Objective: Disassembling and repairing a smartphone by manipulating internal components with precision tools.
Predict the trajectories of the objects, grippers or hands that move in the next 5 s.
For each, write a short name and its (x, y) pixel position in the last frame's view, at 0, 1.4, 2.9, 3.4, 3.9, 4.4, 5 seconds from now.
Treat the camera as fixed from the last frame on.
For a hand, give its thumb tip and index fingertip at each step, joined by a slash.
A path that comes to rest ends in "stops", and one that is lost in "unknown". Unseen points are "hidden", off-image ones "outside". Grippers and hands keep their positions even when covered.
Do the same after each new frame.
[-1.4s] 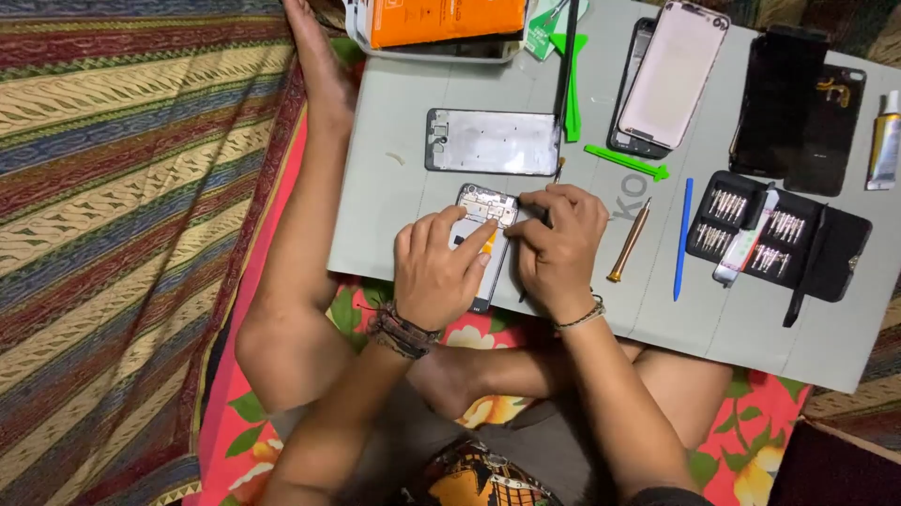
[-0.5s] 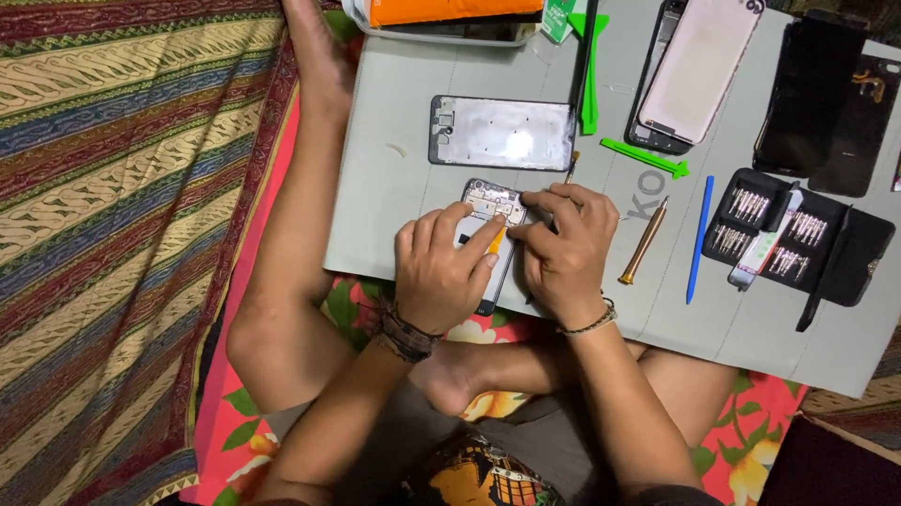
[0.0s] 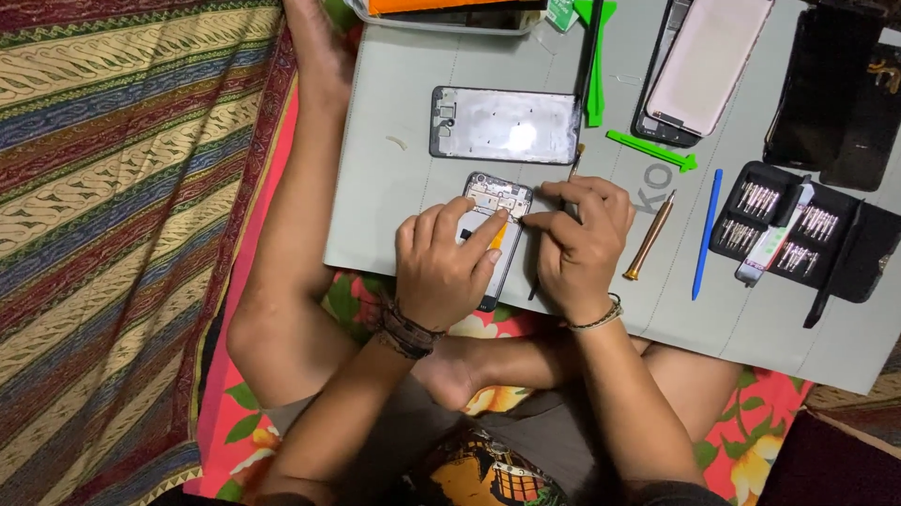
silver metal tweezers: hidden hidden (560, 247) (573, 200) (590, 140) (559, 134) (552, 140)
left hand: (501, 244)/(509, 211) (500, 245)/(509, 210) (500, 232)/(504, 203) (497, 230)/(500, 198) (494, 225)/(497, 193) stops
right hand: (549, 200)/(522, 223) (561, 198)/(529, 218) (582, 249)/(575, 240) (606, 228)/(600, 211) (584, 146)/(589, 122) (549, 133)/(554, 118) (541, 134)/(542, 124)

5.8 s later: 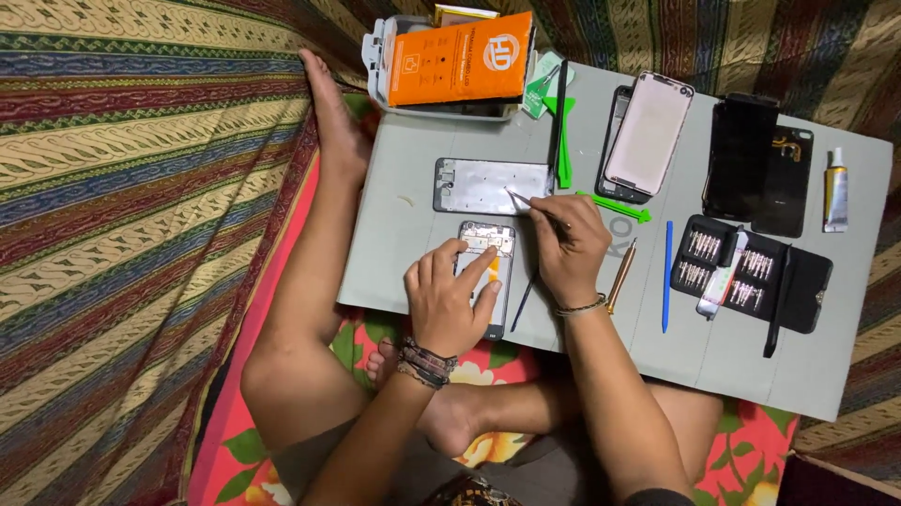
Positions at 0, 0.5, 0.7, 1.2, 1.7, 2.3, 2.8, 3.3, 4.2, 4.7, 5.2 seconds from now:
silver metal tweezers: (536, 207) (567, 234) (577, 253) (561, 254) (560, 251) (562, 251) (565, 264) (531, 342) (529, 343) (542, 324) (562, 256)
right hand: (534, 206)/(530, 198) (560, 233)/(558, 229) (576, 252)/(574, 245) (559, 251)/(558, 244) (560, 250)/(559, 243) (561, 248)/(558, 241) (563, 264)/(560, 254) (528, 346)/(520, 341) (522, 344)/(516, 342) (540, 330)/(530, 322) (563, 254)/(559, 246)

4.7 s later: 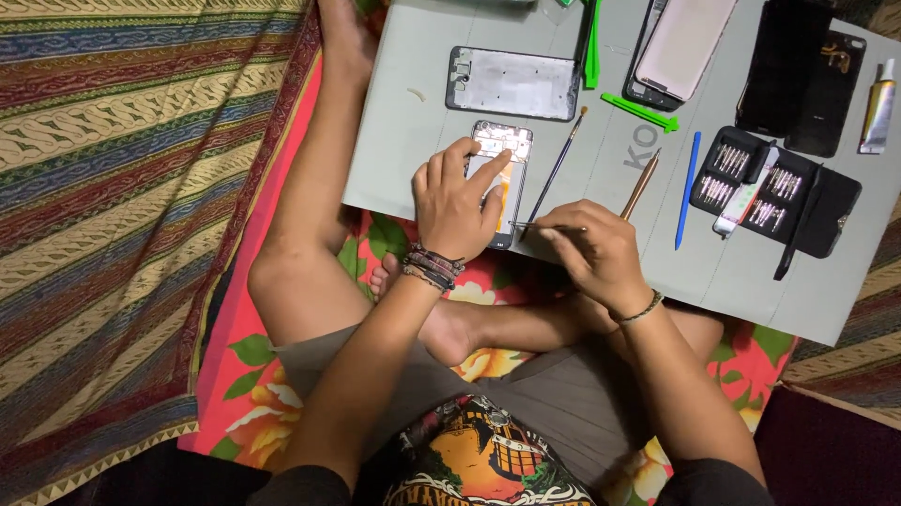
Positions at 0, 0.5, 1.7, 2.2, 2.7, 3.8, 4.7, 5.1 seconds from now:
silver metal tweezers: (549, 226) (575, 161) (574, 159) (567, 164) (561, 169) (525, 192) (523, 192) (564, 154)
right hand: (547, 233)/(537, 224) (576, 159)/(572, 151) (573, 158)/(573, 148) (563, 161)/(564, 155) (553, 164)/(553, 160) (523, 216)/(513, 202) (519, 218)/(511, 201) (562, 154)/(561, 147)

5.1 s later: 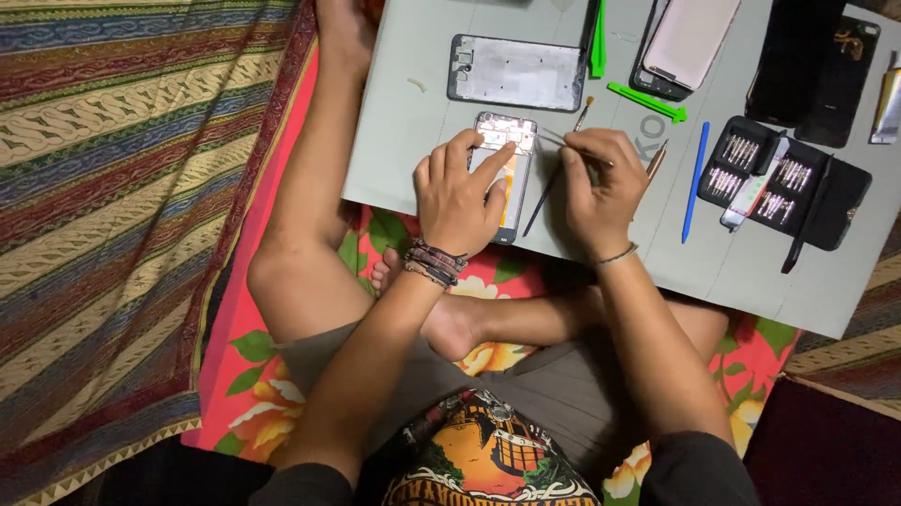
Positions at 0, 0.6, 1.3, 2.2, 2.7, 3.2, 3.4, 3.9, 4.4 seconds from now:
silver metal tweezers: (569, 146) (558, 142) (553, 144) (574, 158) (571, 168) stops
right hand: (567, 146)/(566, 138) (560, 148)/(551, 141) (558, 147)/(546, 145) (572, 159)/(569, 152) (566, 168)/(565, 163) (564, 170)/(560, 166) (563, 170)/(560, 167) (560, 171)/(557, 168) (571, 169)/(571, 165)

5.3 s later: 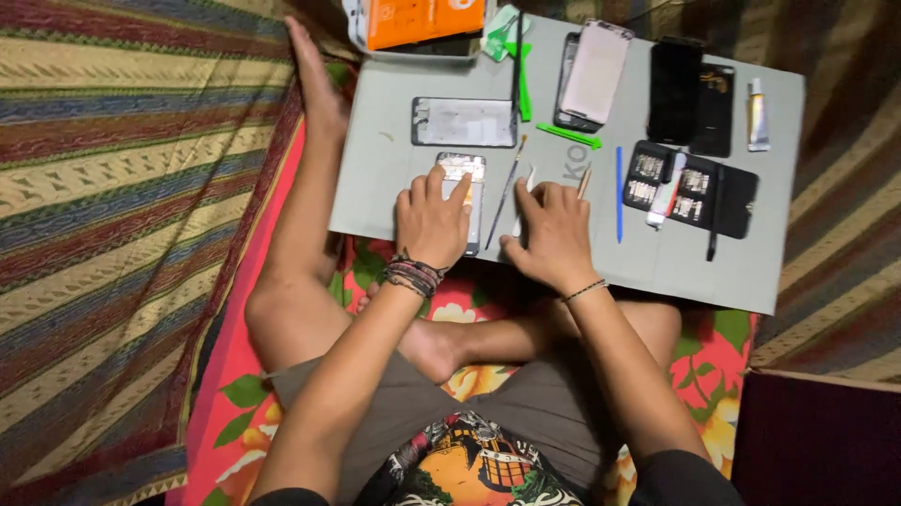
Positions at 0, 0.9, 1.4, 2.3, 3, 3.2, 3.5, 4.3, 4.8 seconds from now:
gold precision screwdriver: (583, 184) (550, 196) (514, 168) (503, 166) (495, 168) (486, 165) (484, 157) (474, 164) (474, 162)
right hand: (502, 242)/(519, 185) (551, 189)/(546, 180) (517, 168)/(548, 136) (505, 166)/(524, 135) (499, 167)/(513, 137) (485, 168)/(490, 140) (485, 158)/(488, 143) (484, 161)/(503, 151) (483, 164)/(497, 139)

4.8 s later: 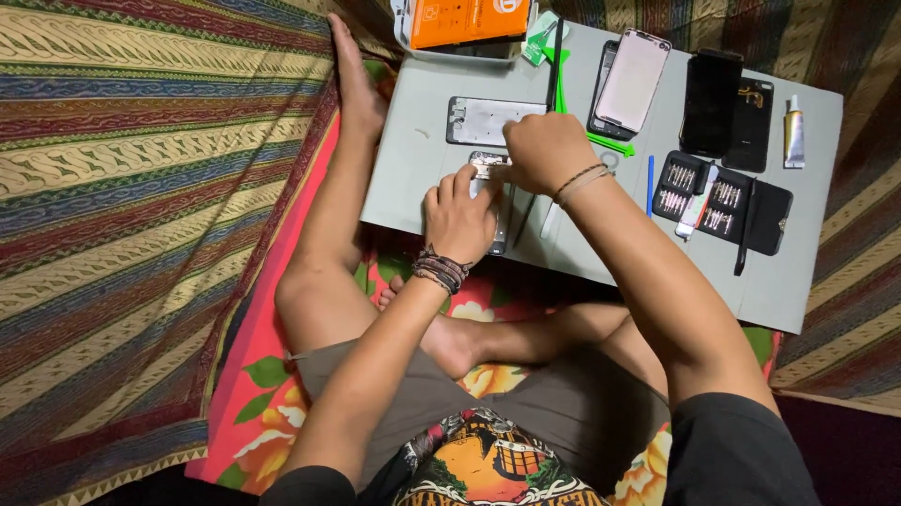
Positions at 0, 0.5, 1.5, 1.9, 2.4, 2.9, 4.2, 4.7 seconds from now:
silver metal tweezers: (546, 221) (546, 221) (546, 221) (546, 221) (553, 214) (581, 167) (502, 141) (503, 145)
gold precision screwdriver: (503, 167) (530, 168) (588, 170) (561, 167) stops
left hand: (491, 207)/(489, 199) (491, 205)/(489, 196) (493, 201)/(491, 168) (482, 196)/(485, 170) (484, 196)/(484, 177) (491, 185)/(486, 172) stops
right hand: (510, 171)/(525, 147) (517, 165)/(520, 159) (568, 204)/(572, 188) (561, 202)/(552, 196) (556, 204)/(554, 191) (573, 161)/(572, 153) (500, 143)/(498, 140) (505, 145)/(499, 142)

